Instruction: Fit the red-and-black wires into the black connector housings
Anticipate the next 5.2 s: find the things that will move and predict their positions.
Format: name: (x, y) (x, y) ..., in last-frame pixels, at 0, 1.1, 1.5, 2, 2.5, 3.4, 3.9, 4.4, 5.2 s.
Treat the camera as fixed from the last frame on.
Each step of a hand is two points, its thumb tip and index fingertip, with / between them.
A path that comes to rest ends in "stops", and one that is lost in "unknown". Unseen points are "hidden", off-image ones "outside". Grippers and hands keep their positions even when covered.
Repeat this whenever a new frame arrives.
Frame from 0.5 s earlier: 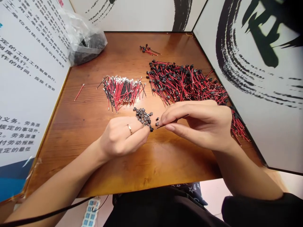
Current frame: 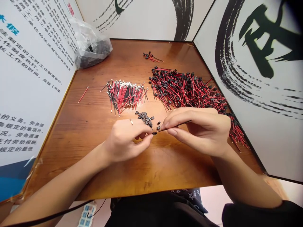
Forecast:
small black connector housing: (154, 133) (145, 162) (150, 143) (151, 139) (151, 138) (151, 138) (151, 138) (152, 139) hidden
thin black wire lead: (175, 125) (154, 144) (158, 133) (162, 123) (158, 126) (157, 128) (156, 130) (157, 135) hidden
left hand: (150, 133)/(151, 136) (140, 160)/(143, 162) (145, 142)/(146, 147) (147, 137)/(146, 140) (148, 138)/(144, 141) stops
right hand: (168, 131)/(166, 132) (150, 150)/(150, 146) (154, 138)/(155, 138) (158, 129)/(159, 132) (155, 132)/(156, 136) (154, 134)/(154, 137) (154, 136)/(155, 137) (156, 136)/(156, 140) (155, 136)/(155, 140)

